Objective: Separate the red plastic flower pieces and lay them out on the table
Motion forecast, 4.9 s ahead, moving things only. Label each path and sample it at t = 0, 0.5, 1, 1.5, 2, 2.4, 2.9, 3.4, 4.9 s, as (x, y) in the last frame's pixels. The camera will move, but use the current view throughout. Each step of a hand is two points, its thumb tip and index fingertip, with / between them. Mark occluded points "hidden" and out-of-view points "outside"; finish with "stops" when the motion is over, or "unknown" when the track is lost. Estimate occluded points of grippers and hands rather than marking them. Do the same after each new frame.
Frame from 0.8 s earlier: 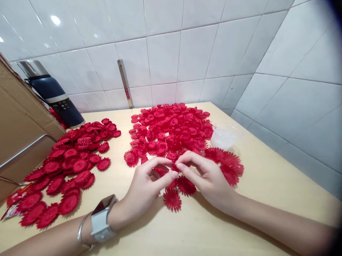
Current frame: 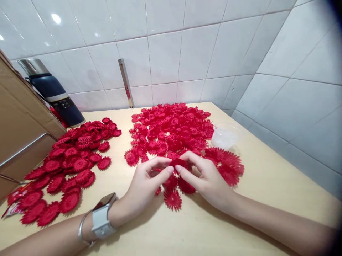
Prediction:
left hand: (173, 169)/(177, 164) (173, 169)/(181, 165) (174, 170)/(182, 167) (174, 171)/(181, 181) (173, 169)/(176, 172) (174, 170)/(176, 171) (176, 172)/(178, 173) (176, 173)/(180, 178) (173, 177)/(176, 178)
right hand: (177, 166)/(181, 171) (176, 167)/(180, 168) (178, 167)/(181, 168) (178, 170)/(179, 171) (179, 169)/(179, 170) (178, 171)/(179, 174) (178, 171)/(179, 174) (177, 172)/(177, 174) (177, 174)/(179, 177)

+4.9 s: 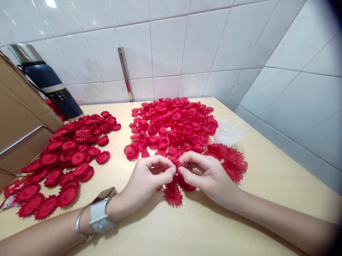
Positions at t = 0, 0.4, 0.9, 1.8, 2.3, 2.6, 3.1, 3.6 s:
red plastic flower stack: (177, 164) (178, 165) (178, 165) (178, 165) (176, 166) (176, 164) (177, 156) (179, 153)
left hand: (175, 173)/(177, 174) (175, 172)/(179, 173) (175, 173)/(178, 174) (175, 173)/(179, 174) (174, 174)/(177, 175) (175, 172)/(178, 176) (165, 162)/(166, 166) (164, 156)/(162, 162)
right hand: (179, 170)/(180, 173) (179, 170)/(181, 173) (180, 171)/(182, 174) (179, 170)/(181, 172) (178, 170)/(180, 174) (177, 171)/(180, 175) (189, 151)/(191, 158) (193, 146)/(192, 150)

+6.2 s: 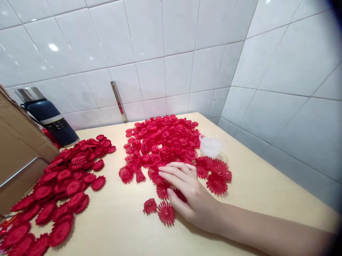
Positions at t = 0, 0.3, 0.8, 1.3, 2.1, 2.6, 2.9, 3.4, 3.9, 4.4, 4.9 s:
left hand: (166, 204)/(184, 210) (150, 184)/(156, 190) (160, 175)/(155, 189) (161, 178)/(156, 194) (162, 179)/(164, 183) (164, 187)/(167, 185) (163, 185)/(167, 181) (165, 185)/(161, 171) (167, 187)/(169, 176) (163, 180)/(167, 178) (161, 178)/(166, 177)
right hand: (172, 188)/(158, 176) (174, 183)/(160, 171) (171, 191)/(159, 192) (168, 178)/(166, 177) (170, 177)/(174, 190) (172, 183)/(171, 192) (171, 177)/(169, 179) (170, 173)/(183, 190) (170, 176)/(186, 191) (174, 174)/(182, 184) (174, 183)/(173, 192)

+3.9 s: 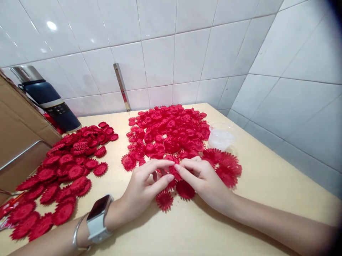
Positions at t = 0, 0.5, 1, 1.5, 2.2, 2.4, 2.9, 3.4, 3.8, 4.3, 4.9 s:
layered red plastic flower: (174, 171) (175, 167) (171, 169) (172, 169) (172, 166) (168, 163) (170, 163) hidden hidden hidden hidden
thick red plastic flower: (185, 189) (185, 189) (185, 189) (185, 189) (185, 189) (185, 189) (185, 189) (178, 171) (173, 165) stops
left hand: (171, 176)/(174, 166) (168, 170)/(171, 167) (165, 167)/(171, 167) (168, 170)/(169, 165) (162, 169)/(162, 176) (153, 161)/(151, 167) (151, 154)/(150, 157) (174, 182)/(180, 183) (165, 173)/(173, 173) (170, 175)/(174, 173) (169, 176)/(174, 174)
right hand: (175, 166)/(192, 182) (180, 164)/(188, 175) (179, 173)/(178, 182) (176, 176)/(180, 184) (180, 164)/(183, 170) (180, 163)/(184, 169) (187, 151)/(188, 157) (185, 154)/(185, 160) (179, 163)/(184, 176) (177, 172)/(178, 182) (176, 172)/(179, 181)

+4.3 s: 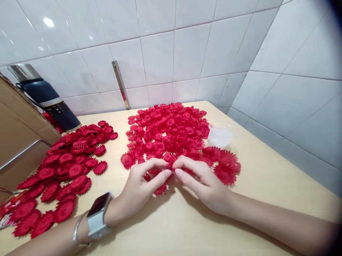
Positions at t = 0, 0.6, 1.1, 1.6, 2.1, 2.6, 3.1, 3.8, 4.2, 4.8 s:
thick red plastic flower: (171, 164) (170, 163) (170, 163) (170, 164) (171, 160) (167, 157) (168, 159) (166, 156) (153, 150) hidden
left hand: (169, 173)/(172, 171) (168, 175)/(173, 172) (171, 175)/(173, 174) (166, 170)/(167, 172) (161, 164)/(162, 167) (155, 160)/(156, 163) (154, 160)/(156, 163) (152, 160)/(154, 163) (145, 156)/(145, 159) (161, 162)/(162, 165)
right hand: (176, 171)/(176, 180) (174, 170)/(178, 179) (175, 171)/(176, 179) (177, 167)/(178, 176) (181, 155)/(182, 163) (182, 156)/(183, 165) (183, 157)/(185, 167) (183, 156)/(185, 166) (185, 153)/(187, 162) (178, 160)/(181, 169)

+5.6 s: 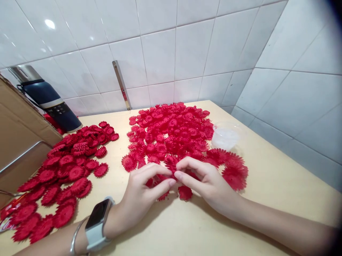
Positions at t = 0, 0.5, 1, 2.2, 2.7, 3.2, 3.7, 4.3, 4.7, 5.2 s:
layered red plastic flower: (173, 171) (173, 173) (171, 172) (174, 170) (173, 165) (175, 165) (189, 158) (176, 171) (184, 166) (187, 161)
left hand: (173, 181)/(175, 180) (170, 178)/(174, 179) (174, 184)/(173, 184) (165, 174)/(167, 178) (159, 169)/(161, 173) (161, 172)/(163, 176) (152, 169)/(154, 173) (159, 178)/(157, 185) (154, 173)/(164, 171) (183, 204)/(185, 187)
right hand: (174, 174)/(177, 179) (177, 177)/(179, 184) (177, 178)/(174, 185) (182, 177)/(189, 190) (186, 165)/(192, 176) (190, 166)/(197, 175) (195, 162)/(203, 170) (183, 170)/(190, 185) (185, 162)/(184, 169) (181, 166)/(171, 168)

